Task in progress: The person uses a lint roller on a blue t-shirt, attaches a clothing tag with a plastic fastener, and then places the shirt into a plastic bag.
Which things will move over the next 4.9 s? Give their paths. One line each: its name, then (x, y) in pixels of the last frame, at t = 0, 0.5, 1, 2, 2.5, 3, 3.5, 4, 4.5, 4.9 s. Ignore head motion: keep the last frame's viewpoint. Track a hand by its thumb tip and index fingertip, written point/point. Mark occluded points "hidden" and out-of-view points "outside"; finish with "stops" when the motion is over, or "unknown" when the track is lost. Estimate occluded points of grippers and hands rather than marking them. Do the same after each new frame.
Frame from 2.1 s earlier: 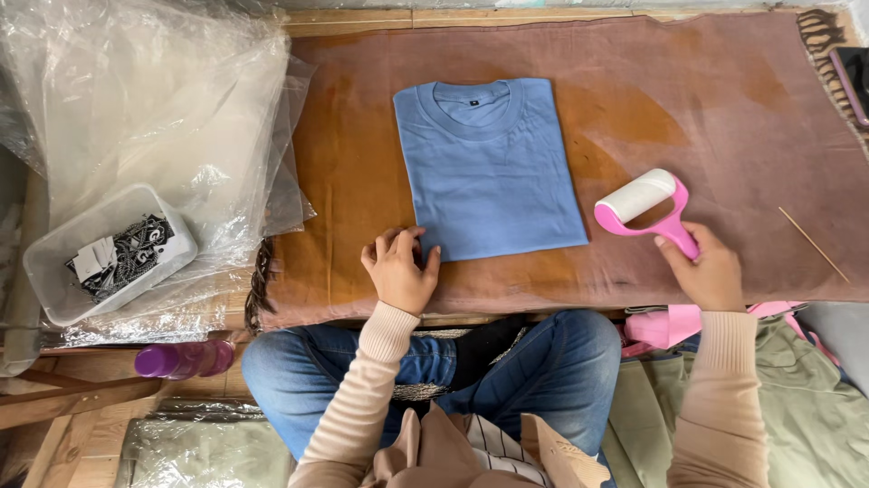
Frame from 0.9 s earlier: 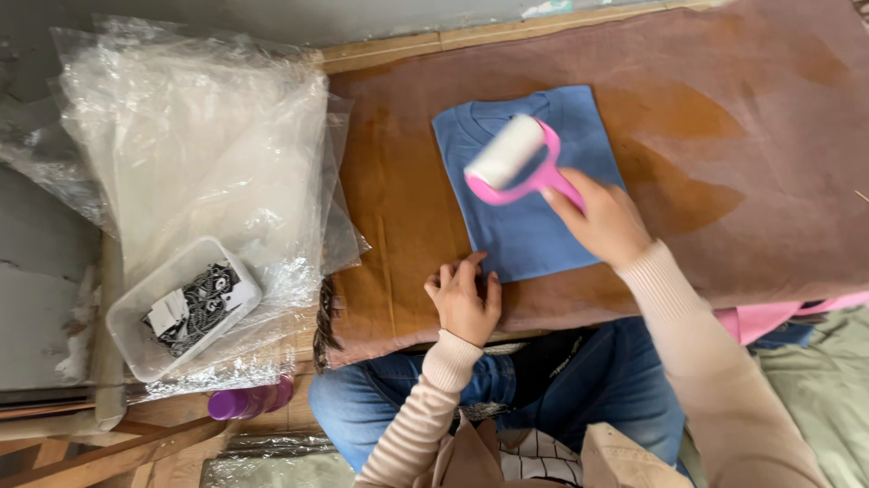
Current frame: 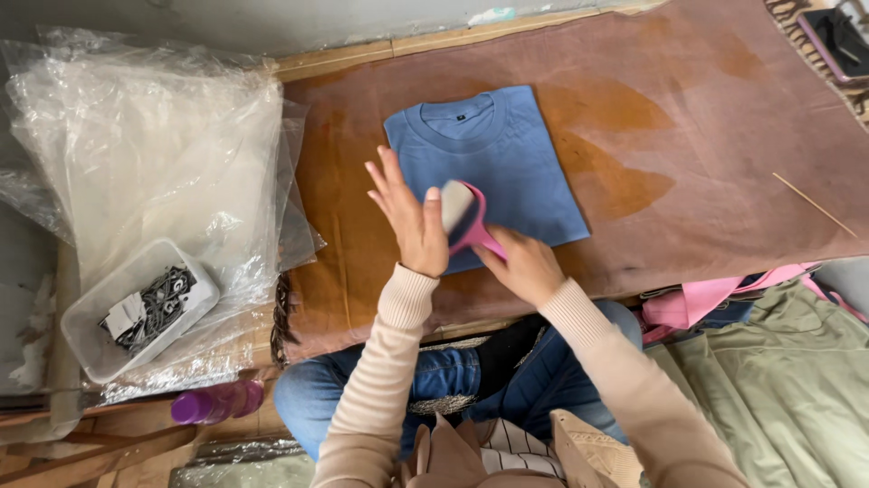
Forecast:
pink lint roller: (466, 224) (505, 144) (591, 220) (596, 228) (640, 198) (685, 166) stops
left hand: (433, 190)/(388, 151) (485, 204)/(464, 177) (511, 190)/(496, 153) (516, 189)/(486, 155) (516, 323)/(514, 281) (134, 340)/(127, 312) (114, 309)/(118, 294) (160, 288)/(166, 282) (166, 290)/(171, 278) (168, 287)/(169, 283)
right hand: (476, 249)/(479, 230) (513, 168)/(525, 153) (605, 251)/(620, 234) (606, 257)/(618, 238) unknown

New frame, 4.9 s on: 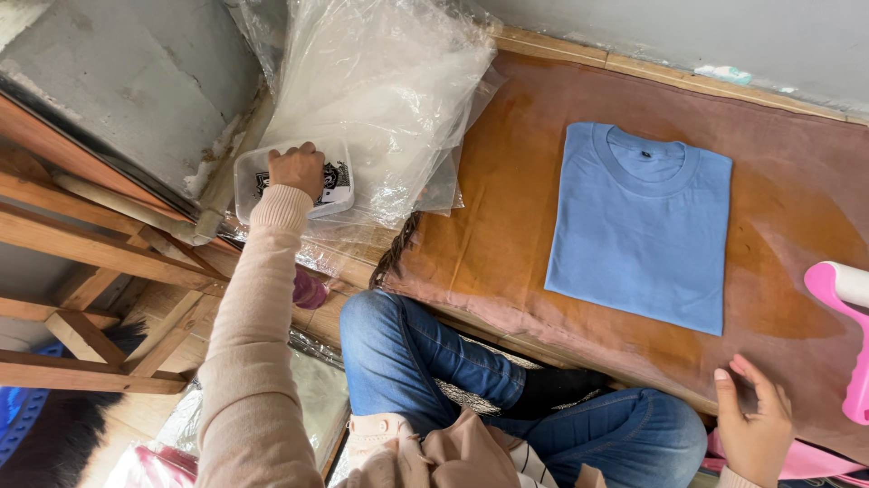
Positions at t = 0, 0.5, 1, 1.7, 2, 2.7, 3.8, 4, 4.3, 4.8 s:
folded blue t-shirt: (641, 225) (641, 225) (631, 219) (639, 219) (647, 211) (642, 259) stops
black clothing tag with white logo: hidden (266, 99) (541, 206) (542, 214) (544, 218) (554, 248) (598, 186) (592, 188) (598, 189) (599, 185)
black-and-white tag string: hidden hidden (552, 251) (574, 261) (577, 254) (570, 278) (643, 265) stops
black clothing tag with white logo: hidden hidden hidden hidden hidden hidden hidden hidden (606, 396) (600, 375)
left hand: (313, 174)/(315, 171) (282, 93)/(285, 92) (556, 258)/(558, 255) (580, 254)/(576, 251) (584, 249)/(581, 245) (587, 286)/(589, 285) (588, 215)/(605, 183) (585, 204)/(597, 194) (593, 203)/(596, 204) (591, 209)/(597, 176)
right hand: (725, 376)/(737, 358) (727, 359)/(742, 340) (692, 300)/(710, 291) (732, 289)/(742, 266) (755, 254)/(756, 238) (736, 360)/(742, 338) (765, 445)/(764, 443) (637, 415)/(652, 400) (617, 425)/(620, 431) (593, 377)/(610, 381)

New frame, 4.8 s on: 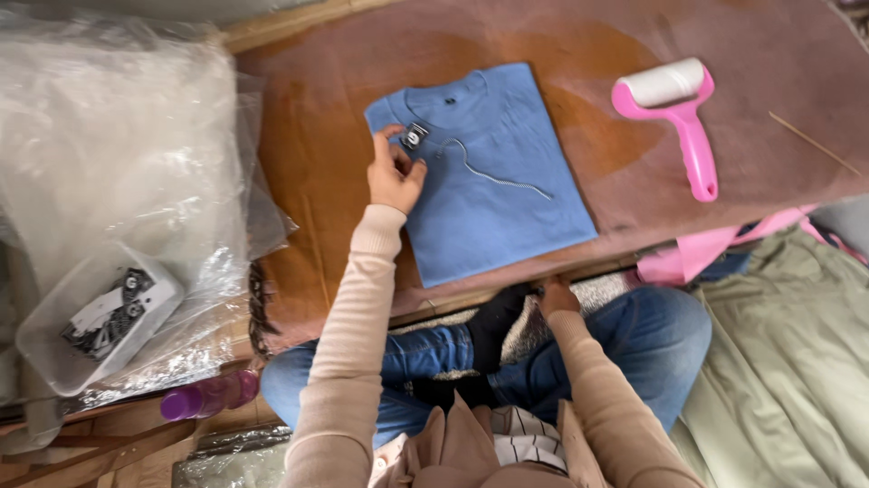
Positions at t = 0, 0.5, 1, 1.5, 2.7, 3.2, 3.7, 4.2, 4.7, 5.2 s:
black-and-white tag string: (489, 178) (489, 178) (489, 178) (489, 178) (484, 195) (469, 196) (533, 163) stops
thin wooden stick: (815, 144) (815, 144) (815, 144) (815, 144) (588, 171) (596, 132) (501, 94) (484, 88) (487, 98) (473, 90)
black clothing tag with white logo: (536, 289) (461, 339) (97, 301) hidden hidden hidden hidden hidden hidden hidden
left hand: (419, 163)/(402, 131) (456, 351)/(443, 325) (81, 304)/(87, 294) (399, 190)/(394, 173) (414, 215)/(403, 199) (555, 185)/(563, 176) (453, 122)/(454, 112) (453, 124)/(454, 119) (450, 122)/(448, 117) (451, 120)/(450, 111)
right hand: (533, 294)/(548, 287) (474, 337)/(486, 326) (468, 339)/(453, 323) (786, 139)/(823, 113) (575, 200)/(582, 183) (566, 177)/(561, 164) (492, 123)/(488, 114) (497, 97)/(485, 99) (482, 120)/(482, 110) (471, 118)/(470, 110)

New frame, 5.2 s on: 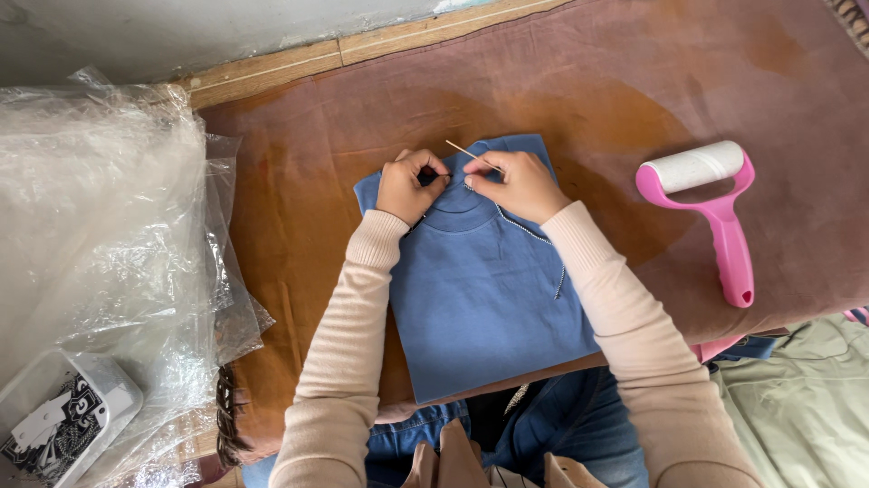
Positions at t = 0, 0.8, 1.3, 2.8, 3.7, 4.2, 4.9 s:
black-and-white tag string: (532, 235) (548, 275) (550, 281) (548, 278) (521, 228) (531, 243) (526, 250)
thin wooden stick: (471, 155) (458, 162) (455, 162) (452, 166) (483, 175) (509, 177) (472, 178)
right hand: (469, 182)/(468, 173) (467, 175)/(468, 171) (466, 179)/(468, 175) (458, 185)/(459, 175) (502, 177)/(492, 175) (484, 183)/(474, 179) (478, 180)/(464, 175)

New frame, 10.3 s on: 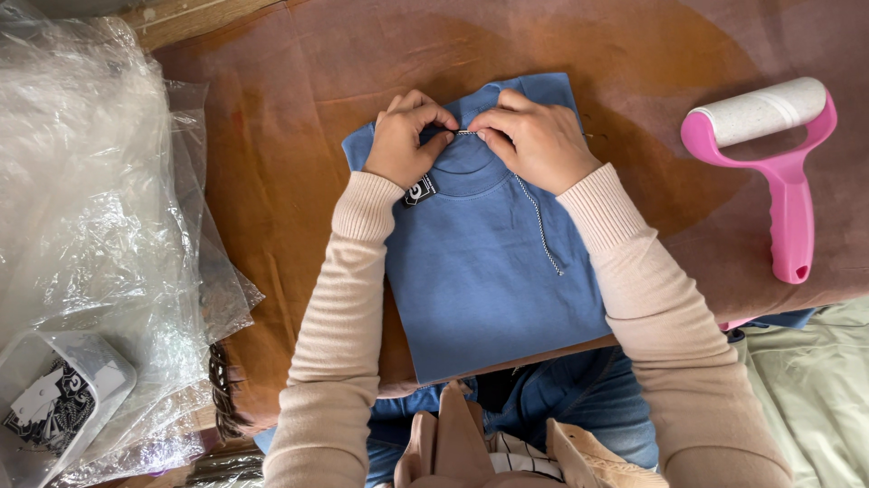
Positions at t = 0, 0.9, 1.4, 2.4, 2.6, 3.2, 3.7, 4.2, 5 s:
black clothing tag with white logo: (420, 190) (420, 190) (420, 190) (420, 190) (420, 190) (420, 190) (419, 181) (457, 152) (458, 152)
black-and-white tag string: (536, 209) (549, 218) (543, 215) (520, 150) (516, 149) (467, 126) (469, 129) (476, 140) (462, 134)
thin wooden stick: (523, 133) (529, 121) (527, 125) (550, 86) (570, 79) (581, 97) stops
left hand: (453, 137)/(451, 130) (451, 130)/(451, 125) (442, 143)/(445, 121) (429, 132)/(430, 132) (428, 141)/(429, 136) (386, 198)/(386, 196) (412, 186)/(401, 189) (455, 139)/(442, 122) (454, 143)/(445, 133)
right hand: (481, 132)/(478, 131) (474, 122)/(473, 126) (476, 131)/(463, 131) (550, 90)/(548, 82) (552, 100)/(552, 82) (532, 196)/(534, 188) (526, 170)/(525, 159) (489, 155)/(491, 149) (476, 146)/(474, 139)

